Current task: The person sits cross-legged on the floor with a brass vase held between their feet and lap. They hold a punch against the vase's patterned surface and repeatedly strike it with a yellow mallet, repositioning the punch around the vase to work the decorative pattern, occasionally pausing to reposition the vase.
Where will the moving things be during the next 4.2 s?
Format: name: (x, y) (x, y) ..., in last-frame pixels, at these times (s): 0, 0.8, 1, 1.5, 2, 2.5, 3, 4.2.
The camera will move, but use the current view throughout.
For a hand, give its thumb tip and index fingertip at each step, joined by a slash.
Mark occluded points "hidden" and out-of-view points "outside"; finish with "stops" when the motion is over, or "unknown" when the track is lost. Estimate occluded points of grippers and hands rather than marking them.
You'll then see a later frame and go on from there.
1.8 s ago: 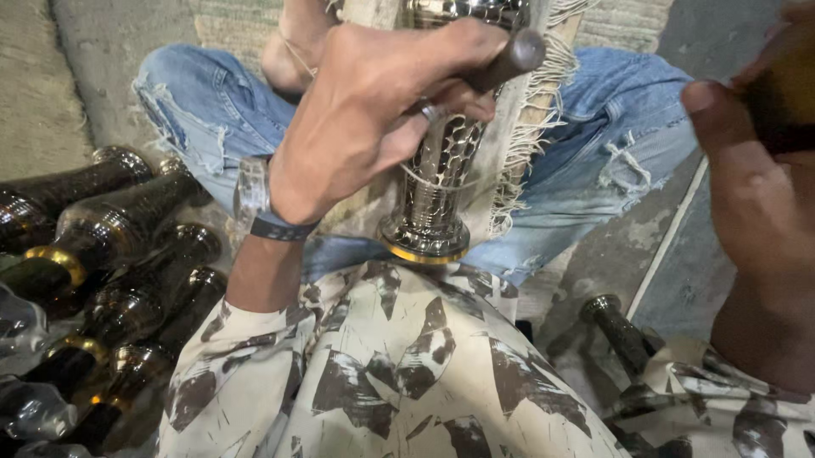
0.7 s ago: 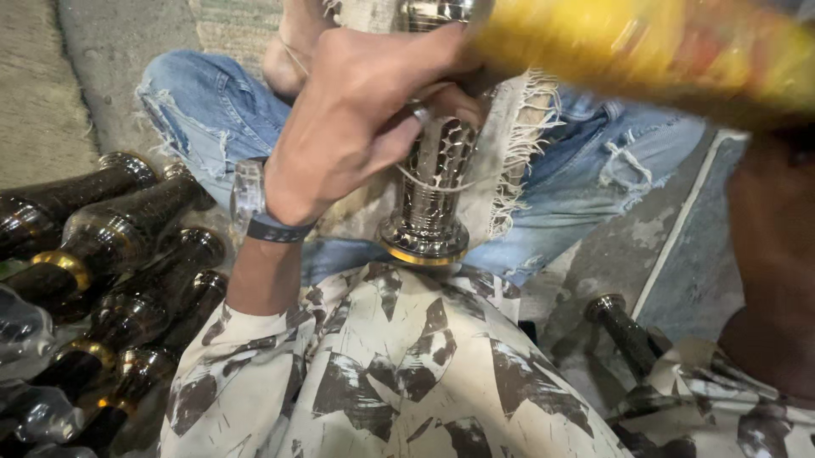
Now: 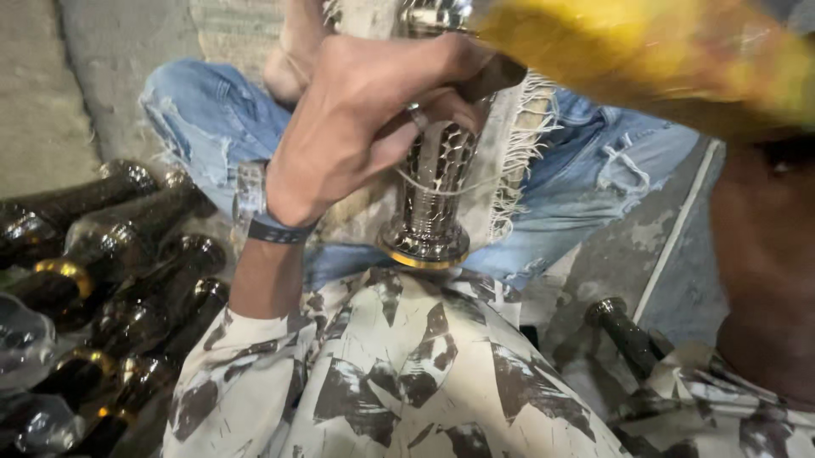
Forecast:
dark steel punch: (490, 79) (491, 82) (496, 97) (506, 78) (510, 73) (507, 73) (511, 77) (332, 67)
yellow tape-wrapped mallet: (669, 61) (673, 83) (669, 86) outside outside outside outside (717, 264)
left hand: (409, 104)/(471, 58) (407, 107)/(467, 64) (432, 97)/(487, 74) (463, 93)/(499, 53) (457, 102)/(495, 61) (464, 89)/(503, 56) (453, 101)/(489, 66) (393, 85)/(365, 48)
right hand: (732, 132)/(752, 103) (716, 165)/(745, 126) (724, 178)/(755, 143) (769, 200)/(799, 182) (722, 151)/(729, 138) (735, 157)/(754, 131) (736, 151)/(760, 129) (622, 209)/(669, 215)

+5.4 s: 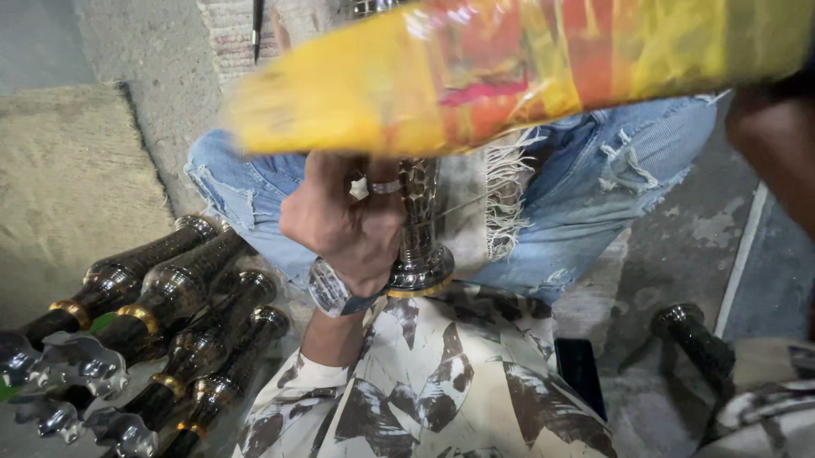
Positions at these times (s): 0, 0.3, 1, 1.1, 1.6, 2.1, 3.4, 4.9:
yellow tape-wrapped mallet: (541, 66) (408, 161) (279, 93) (395, 82) (310, 102) (253, 116) (375, 82) (391, 84)
left hand: (373, 161)/(361, 142) (378, 168)/(366, 151) (370, 159)/(358, 142) (376, 162)/(363, 143) (376, 151)/(367, 121) (376, 172)/(363, 143) (390, 177)/(382, 122) (406, 180)/(389, 114)
right hand: (799, 63)/(775, 42) (775, 73)/(745, 52) (641, 109)/(656, 69) (636, 109)/(652, 68) (596, 110)/(613, 68) (573, 107)/(589, 62) (556, 110)/(586, 64) (576, 101)/(601, 78)

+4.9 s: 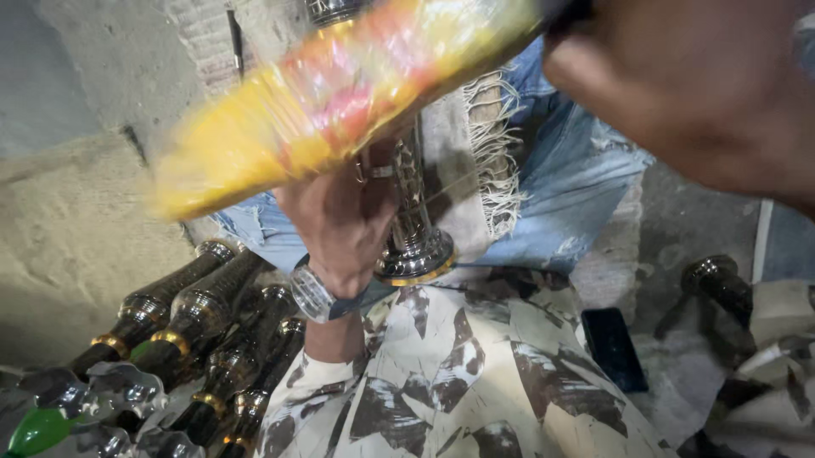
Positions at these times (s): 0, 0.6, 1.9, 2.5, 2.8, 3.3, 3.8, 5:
dark steel punch: hidden hidden (240, 146) (366, 105) (341, 163) (348, 154) hidden hidden
yellow tape-wrapped mallet: (369, 83) (365, 65) (732, 178) (577, 40) (499, 48) (482, 53) (458, 39) (410, 51)
left hand: (396, 174)/(368, 112) (395, 147)/(380, 88) (283, 149)/(248, 132) (367, 112)/(365, 82) (343, 151)/(344, 98) (362, 129)/(358, 95) (359, 125)/(356, 87) (358, 122)/(359, 64)
right hand: (555, 66)/(578, 38) (556, 49)/(570, 34) (645, 149)/(697, 127) (600, 77)/(632, 48) (610, 54)/(621, 28) (612, 35)/(604, 15) (609, 34)/(611, 33) (563, 45)/(568, 36)

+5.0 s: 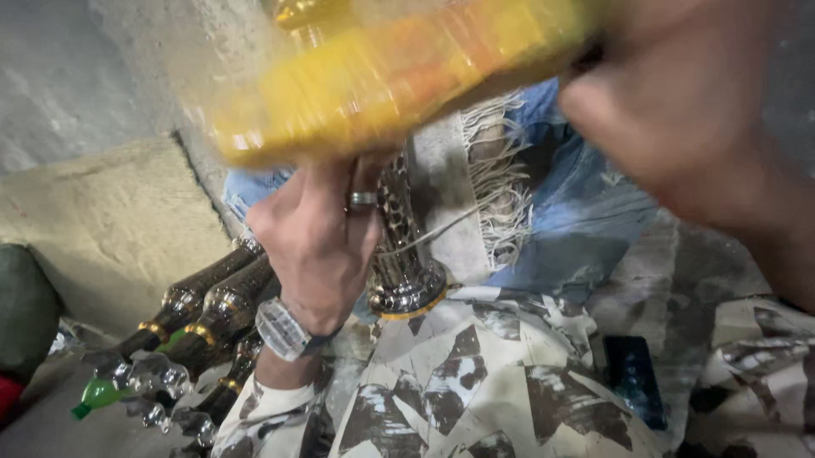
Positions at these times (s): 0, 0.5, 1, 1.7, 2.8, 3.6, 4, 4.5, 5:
dark steel punch: hidden hidden (368, 128) (370, 128) (367, 135) (371, 136) (385, 120) (386, 122) (294, 128)
yellow tape-wrapped mallet: (420, 76) (405, 65) (403, 22) (566, 19) (437, 54) (460, 54) (675, 13) (649, 20) (755, 116)
left hand: (358, 155)/(355, 105) (358, 163)/(360, 116) (374, 147)/(371, 116) (360, 151)/(361, 114) (361, 140)/(371, 117) (362, 147)/(368, 120) (346, 156)/(368, 111) (350, 154)/(364, 108) (332, 139)/(298, 92)
right hand: (581, 73)/(587, 64) (570, 63)/(591, 47) (580, 79)/(591, 72) (593, 68)/(603, 34) (593, 70)/(613, 59) (607, 60)/(610, 39) (592, 53)/(598, 38) (587, 61)/(603, 50) (703, 100)/(767, 51)

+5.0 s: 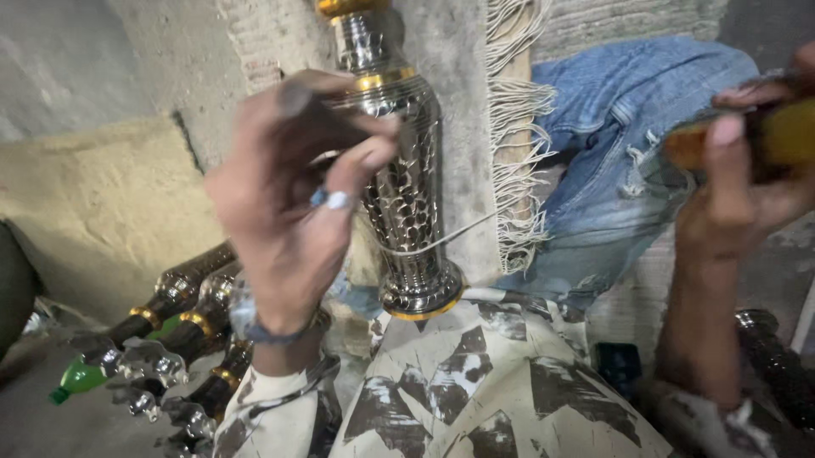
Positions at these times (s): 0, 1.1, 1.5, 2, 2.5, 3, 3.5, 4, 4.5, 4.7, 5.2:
dark steel punch: (325, 120) (407, 107) (402, 102) (399, 126) (416, 100) (406, 122) (426, 89) (428, 93) (435, 94) (432, 92) (141, 158)
yellow tape-wrapped mallet: (770, 137) (486, 24) (688, 23) (478, 46) (669, 41) (498, 43) (556, 14) (753, 30) (761, 40) (761, 33) (801, 98)
left hand: (362, 134)/(333, 83) (395, 136)/(392, 83) (381, 150)/(390, 92) (390, 136)/(390, 92) (381, 153)/(395, 77) (385, 147)/(402, 89) (387, 145)/(402, 89) (403, 130)/(410, 74) (385, 136)/(409, 82) (390, 132)/(408, 82) (273, 132)/(200, 90)
right hand: (721, 118)/(786, 74) (605, 52)/(619, 28) (644, 73)/(639, 44) (619, 85)/(633, 47) (628, 63)/(636, 18) (626, 65)/(629, 38) (643, 66)/(655, 30) (653, 67)/(655, 31) (655, 80)/(666, 46) (671, 93)/(685, 61) (695, 133)/(751, 111)

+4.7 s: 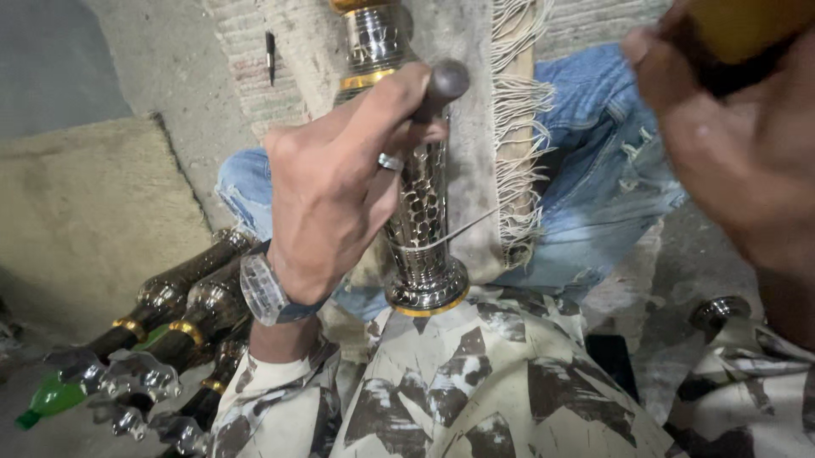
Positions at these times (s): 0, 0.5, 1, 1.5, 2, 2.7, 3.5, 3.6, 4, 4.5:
dark steel punch: (441, 89) (156, 153) (396, 92) (420, 84) (421, 83) (423, 76) (425, 75) (421, 87) (408, 78) (235, 144)
yellow tape-wrapped mallet: (739, 36) (772, 96) (781, 189) (611, 15) (495, 12) (571, 10) (688, 6) (514, 25) (593, 27) (746, 251)
left hand: (396, 129)/(420, 78) (289, 127)/(222, 82) (403, 113)/(405, 62) (412, 114)/(416, 62) (405, 114)/(415, 77) (390, 118)/(408, 64) (387, 132)/(410, 63) (389, 124)/(406, 80) (385, 99)/(414, 55) (294, 139)/(258, 116)
right hand: (657, 92)/(669, 62) (678, 130)/(728, 109) (653, 172)/(699, 156) (639, 62)/(676, 30) (621, 64)/(646, 42) (606, 61)/(625, 49) (612, 47)/(622, 47) (611, 46)/(620, 46) (698, 98)/(713, 92) (657, 219)/(703, 187)

